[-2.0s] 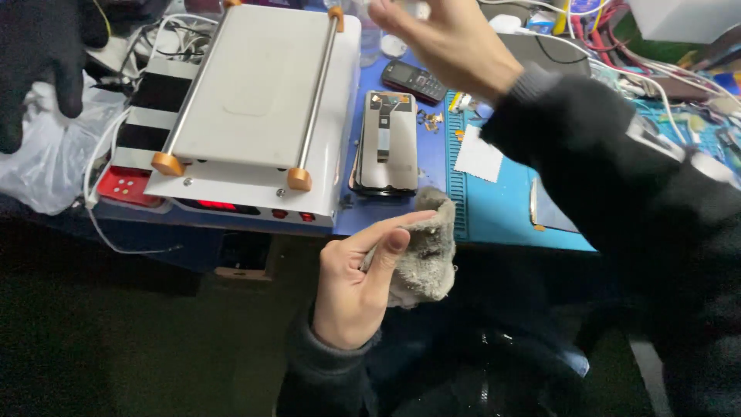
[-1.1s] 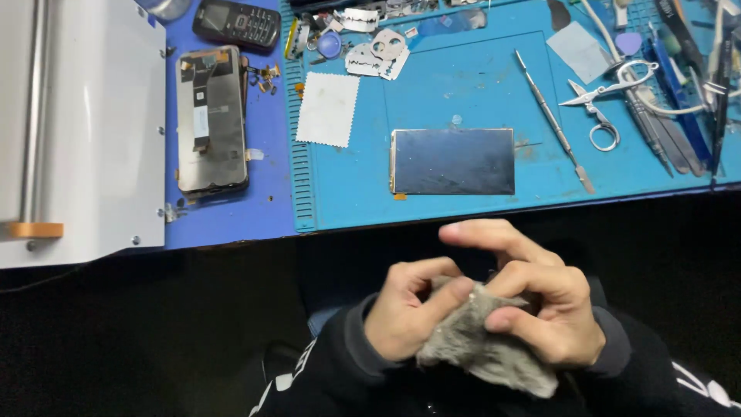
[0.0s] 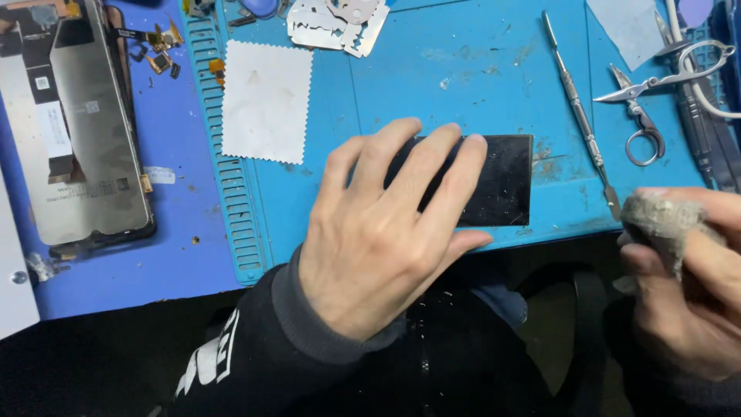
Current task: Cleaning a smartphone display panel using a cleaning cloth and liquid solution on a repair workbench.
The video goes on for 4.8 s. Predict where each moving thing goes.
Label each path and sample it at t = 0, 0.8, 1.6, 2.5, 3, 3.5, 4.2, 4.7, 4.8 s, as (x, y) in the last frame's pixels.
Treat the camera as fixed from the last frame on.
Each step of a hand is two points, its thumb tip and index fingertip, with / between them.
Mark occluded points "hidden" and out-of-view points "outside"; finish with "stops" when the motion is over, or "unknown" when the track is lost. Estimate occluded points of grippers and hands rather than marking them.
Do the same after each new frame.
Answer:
grey cleaning rag: (665, 226) (583, 225) (542, 142) (530, 105) (532, 102) (538, 151) (545, 174) (548, 196) (539, 138)
left hand: (485, 244)/(481, 150) (486, 235)/(473, 136) (491, 226)/(487, 125) (491, 196)/(490, 97) (488, 192)/(487, 92) (496, 195)/(497, 91) (483, 228)/(471, 138) (484, 229)/(474, 142) (483, 230)/(470, 144)
right hand: (637, 246)/(643, 225) (583, 257)/(549, 217) (572, 213)/(522, 134) (558, 173)/(525, 99) (563, 172)/(528, 91) (574, 216)/(531, 154) (584, 228)/(521, 165) (586, 253)/(525, 189) (555, 194)/(518, 123)

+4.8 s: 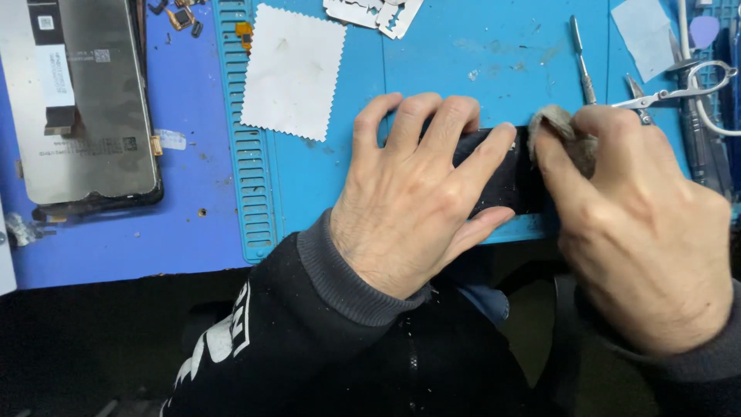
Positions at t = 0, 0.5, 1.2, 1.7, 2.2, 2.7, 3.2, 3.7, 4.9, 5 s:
grey cleaning rag: (562, 134) (542, 200) (562, 178) (566, 173) (562, 155) (547, 175) (557, 219) (542, 147) (518, 164) (525, 211)
left hand: (502, 222)/(501, 135) (499, 222)/(497, 134) (500, 228)/(490, 134) (499, 227)/(491, 134) (497, 227)/(486, 135) (500, 233)/(490, 134) (479, 225)/(510, 112) (475, 240)/(467, 86) (465, 228)/(458, 87) (469, 230)/(453, 83)
right hand: (572, 190)/(543, 119) (581, 257)/(514, 188) (603, 239)/(537, 172) (603, 209)/(542, 165) (597, 191)/(537, 144) (592, 239)/(526, 170) (601, 279)/(534, 213) (572, 214)/(518, 145) (565, 222)/(494, 168) (592, 271)/(501, 212)

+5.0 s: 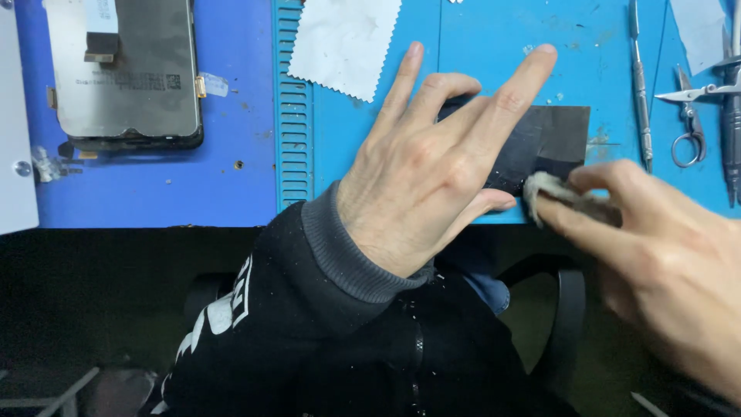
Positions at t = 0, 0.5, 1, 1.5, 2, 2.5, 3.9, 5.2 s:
grey cleaning rag: (562, 197) (551, 188) (552, 131) (555, 112) (564, 139) (546, 133) (527, 125) (323, 345)
left hand: (508, 209)/(542, 42) (505, 211)/(538, 49) (504, 212)/(543, 49) (501, 213)/(542, 46) (477, 204)/(514, 46) (467, 208)/(486, 51) (471, 210)/(484, 59) (323, 386)/(245, 365)
right hand: (623, 262)/(538, 195) (608, 266)/(530, 189) (586, 200)/(525, 134) (576, 155)/(526, 106) (596, 192)/(538, 141) (582, 196)/(524, 133) (552, 175)/(503, 121) (407, 341)/(345, 308)

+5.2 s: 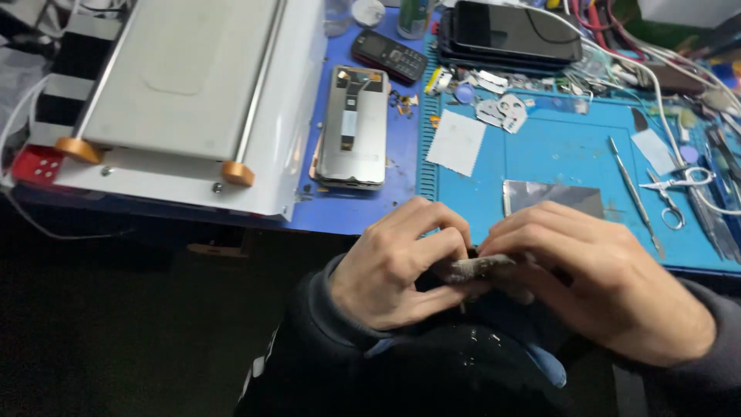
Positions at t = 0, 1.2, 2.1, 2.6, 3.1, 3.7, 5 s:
grey cleaning rag: (480, 271) (425, 209) (442, 198) (428, 226) (412, 231) (512, 306) (579, 271)
clear spray bottle: (337, 16) (508, 3) (546, 207) (417, 108) (341, 49) hidden hidden
left hand: (478, 292)/(458, 260) (396, 202)/(406, 179) (423, 198)/(449, 174) (413, 215)/(437, 189) (395, 216)/(421, 193) (505, 261)/(493, 256) (538, 274)/(529, 229)
right hand: (514, 287)/(493, 253) (617, 17)/outside (582, 156)/(529, 143) unknown

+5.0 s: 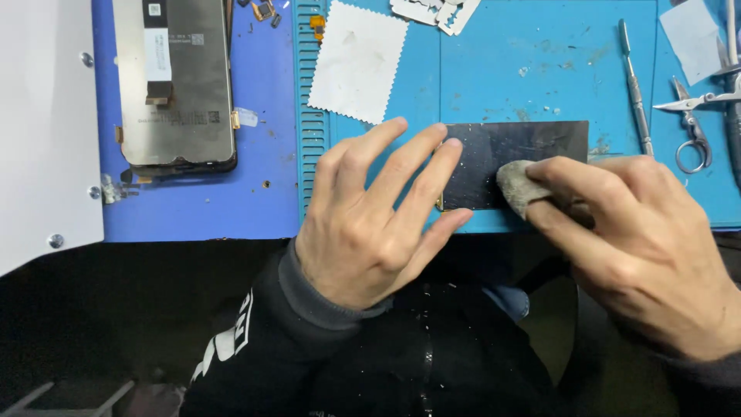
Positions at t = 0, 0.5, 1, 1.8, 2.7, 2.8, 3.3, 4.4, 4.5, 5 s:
grey cleaning rag: (530, 191) (515, 206) (510, 135) (506, 148) (490, 125) (487, 171) (478, 129) (476, 128) (472, 161) (471, 134)
left hand: (464, 219)/(447, 153) (471, 240)/(440, 150) (469, 239)/(438, 150) (470, 237)/(439, 149) (465, 237)/(438, 149) (463, 236)/(438, 148) (462, 234)/(436, 148) (459, 234)/(424, 174) (458, 233)/(426, 166) (471, 239)/(405, 106)
right hand: (568, 231)/(535, 195) (566, 237)/(516, 196) (548, 217)/(505, 174) (543, 212)/(499, 178) (530, 204)/(489, 172) (539, 223)/(494, 188) (516, 198)/(478, 171) (519, 196)/(475, 167) (522, 214)/(477, 183) (500, 189)/(465, 169)

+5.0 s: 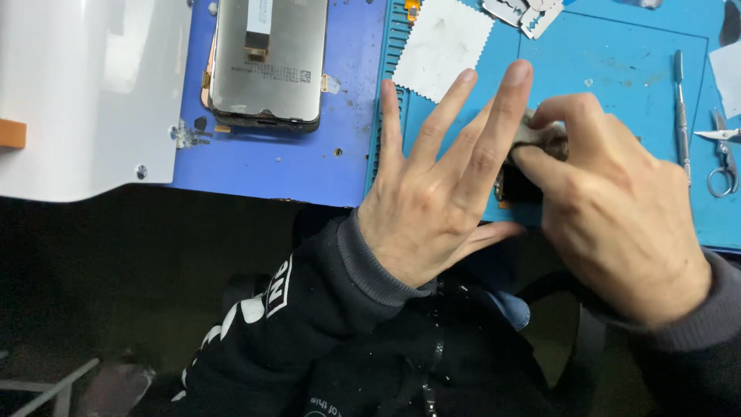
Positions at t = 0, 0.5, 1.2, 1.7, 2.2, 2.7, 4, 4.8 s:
grey cleaning rag: (537, 138) (537, 155) (674, 112) (663, 222) (661, 204) (581, 198) (574, 176) (568, 165)
black smartphone display panel: (524, 182) (524, 182) (574, 185) (591, 180) (597, 154) (576, 150) stops
left hand: (517, 239)/(514, 93) (511, 236)/(517, 91) (517, 241)/(527, 105) (533, 221)/(512, 176) (528, 207)/(525, 171) (503, 211)/(509, 166) (491, 176)/(486, 177) (491, 180)/(487, 178)
right hand: (557, 194)/(525, 171) (558, 192)/(522, 171) (658, 168)/(637, 146) (620, 247)/(645, 232) (635, 222)/(644, 194) (592, 229)/(564, 198) (591, 193)/(550, 171) (580, 182)/(548, 156)

